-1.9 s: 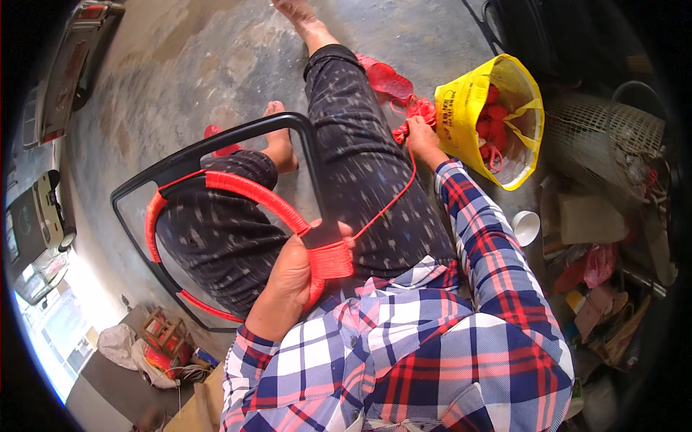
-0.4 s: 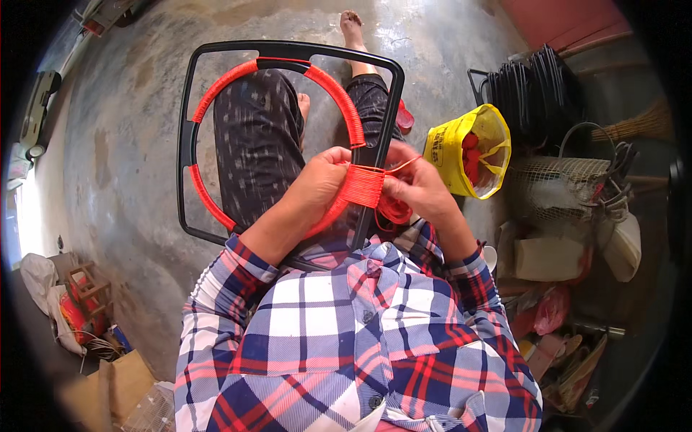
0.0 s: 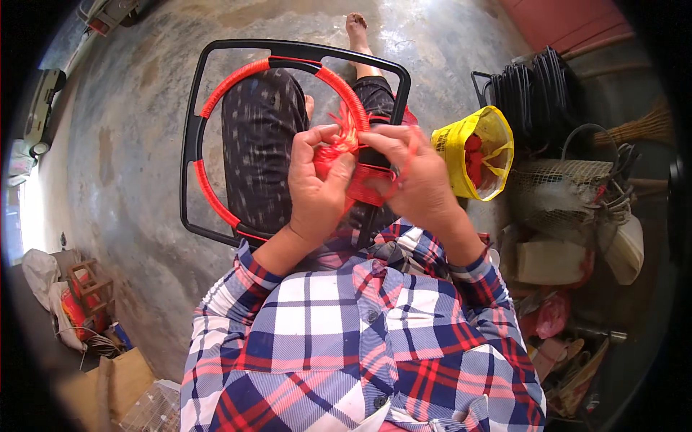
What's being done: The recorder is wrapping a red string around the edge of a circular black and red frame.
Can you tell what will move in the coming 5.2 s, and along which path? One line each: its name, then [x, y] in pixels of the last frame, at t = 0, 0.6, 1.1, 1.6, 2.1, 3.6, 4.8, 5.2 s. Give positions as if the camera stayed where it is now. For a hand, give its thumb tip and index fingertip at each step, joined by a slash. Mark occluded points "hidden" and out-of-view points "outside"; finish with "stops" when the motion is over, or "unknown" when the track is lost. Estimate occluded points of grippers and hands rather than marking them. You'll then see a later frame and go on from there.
bundle of red string: [344, 153] [451, 195] [506, 191] [415, 191] [440, 195] [356, 166] [528, 204] [406, 199]
left hand: [345, 152]/[334, 131] [327, 137]/[338, 132] [345, 146]/[373, 138] [348, 168]/[376, 144] [350, 168]/[376, 153] [341, 150]/[339, 127] [347, 163]/[357, 146] [358, 167]/[365, 158]
right hand: [372, 164]/[371, 137] [446, 189]/[445, 179] [518, 171]/[513, 172] [402, 187]/[387, 173] [448, 162]/[439, 168] [358, 155]/[349, 134] [552, 175]/[538, 162] [397, 190]/[394, 175]

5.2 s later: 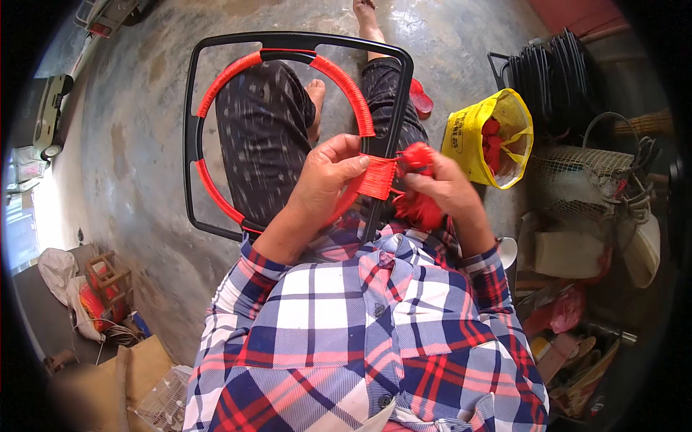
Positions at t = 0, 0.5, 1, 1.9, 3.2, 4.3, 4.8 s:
bundle of red string: [417, 188] [545, 188] [425, 176] [405, 197] [530, 165] [449, 183] [433, 189]
left hand: [364, 156]/[372, 147] [364, 160]/[367, 146] [366, 161]/[364, 153] [356, 132]/[382, 138] [345, 131]/[363, 126] [351, 145]/[372, 143] [352, 148]/[367, 149]
right hand: [408, 179]/[405, 163] [555, 165]/[558, 162] [413, 173]/[415, 162] [386, 185]/[385, 162] [555, 156]/[546, 147] [437, 158]/[432, 150] [417, 168]/[420, 164]

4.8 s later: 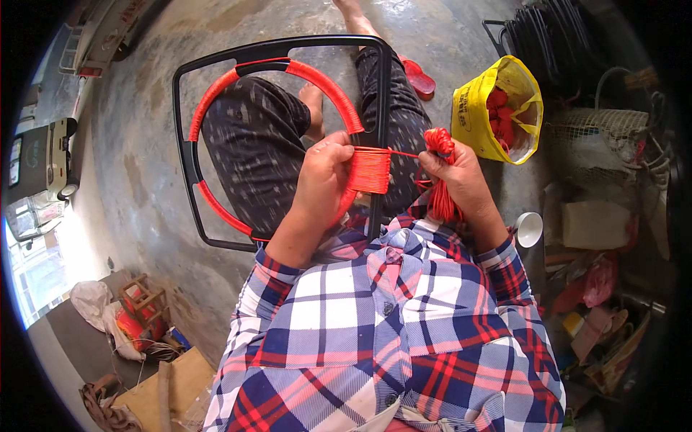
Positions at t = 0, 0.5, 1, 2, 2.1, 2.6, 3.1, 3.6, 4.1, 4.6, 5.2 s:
black frame with red-wrapped ring: [283, 145] [282, 147] [288, 155] [314, 152] [318, 151] stops
bundle of red string: [441, 177] [474, 172] [532, 171] [357, 114] [355, 122] [465, 200] [498, 233] [446, 187] [480, 215] [598, 220] [438, 201]
left hand: [347, 148]/[363, 147] [343, 139]/[356, 128] [350, 160]/[366, 148] [378, 165]/[381, 139] [385, 171]/[393, 145] [382, 165]/[388, 155] [377, 161]/[386, 149] [394, 179]/[392, 158] [391, 171]/[385, 166] [388, 166]/[394, 154] [377, 146]/[390, 142]
right hand: [421, 157]/[424, 153] [471, 138]/[470, 143] [555, 170]/[547, 167] [426, 166]/[436, 155] [411, 180]/[412, 163] [493, 210]/[486, 202] [564, 203]/[535, 201] [427, 183]/[429, 176] [480, 205]/[484, 189] [624, 216]/[618, 219] [412, 177]/[410, 124]

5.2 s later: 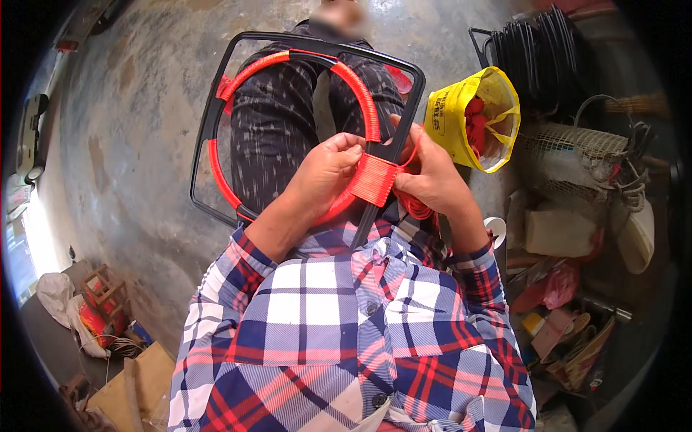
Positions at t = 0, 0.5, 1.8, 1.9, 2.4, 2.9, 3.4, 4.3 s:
bundle of red string: [415, 199] [387, 134] [439, 191] [439, 191] [445, 197] [503, 182] [376, 109] [542, 215]
left hand: [358, 141]/[371, 138] [342, 136]/[346, 130] [359, 155]/[367, 154] [354, 157]/[358, 156] [365, 151]/[364, 157] [360, 143]/[370, 146] [345, 153]/[346, 125] [359, 146]/[368, 132]
right hand: [391, 174]/[393, 121] [391, 138]/[393, 117] [421, 180]/[426, 188] [416, 184]/[422, 190] [428, 189]/[431, 196] [516, 166]/[513, 162] [396, 128]/[416, 101] [569, 195]/[561, 189]

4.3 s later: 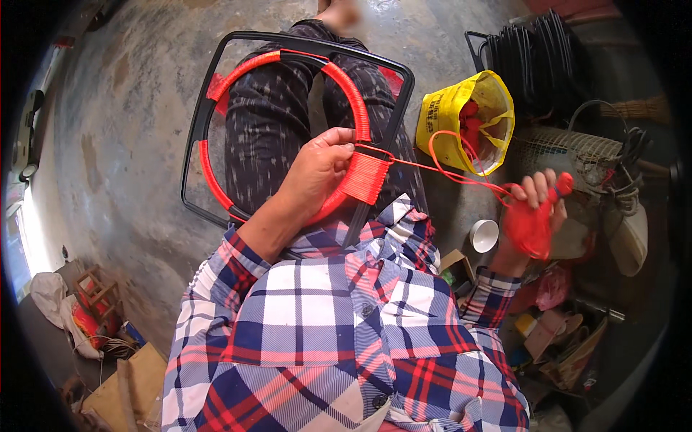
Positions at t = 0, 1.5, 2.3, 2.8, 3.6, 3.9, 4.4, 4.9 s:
bundle of red string: [535, 218] [408, 205] [437, 147] [545, 208] [521, 204] [504, 200] [462, 185] [458, 181]
left hand: [355, 149]/[364, 136] [361, 142]/[373, 146] [335, 135]/[330, 114] [339, 121]/[355, 116] [334, 127]/[360, 134] [338, 128]/[367, 133] [338, 143]/[364, 135] [351, 153]/[372, 142]
right hand: [561, 199]/[554, 193] [384, 194]/[379, 166] [449, 136]/[447, 126] [567, 204]/[559, 199] [524, 182]/[523, 183] [507, 181]/[505, 182] [461, 168]/[458, 169] [445, 170]/[444, 159]

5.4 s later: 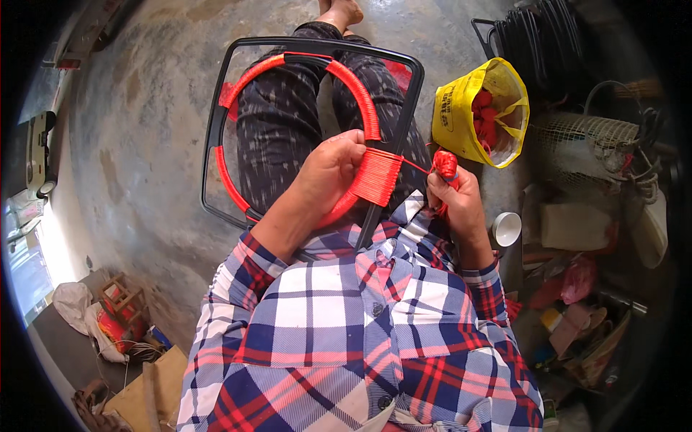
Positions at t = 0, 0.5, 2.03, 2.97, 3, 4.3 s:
bundle of red string: [444, 175] [455, 143] [487, 176] [456, 210] [449, 212] [376, 138]
left hand: [362, 150]/[381, 142] [367, 151]/[384, 138] [364, 149]/[374, 130] [378, 159]/[370, 145] [379, 160]/[370, 142] [353, 149]/[365, 135]
right hand: [430, 178]/[432, 185] [447, 134]/[454, 119] [498, 159]/[498, 142] [484, 210]/[481, 182] [464, 213]/[457, 183] [395, 150]/[399, 112]

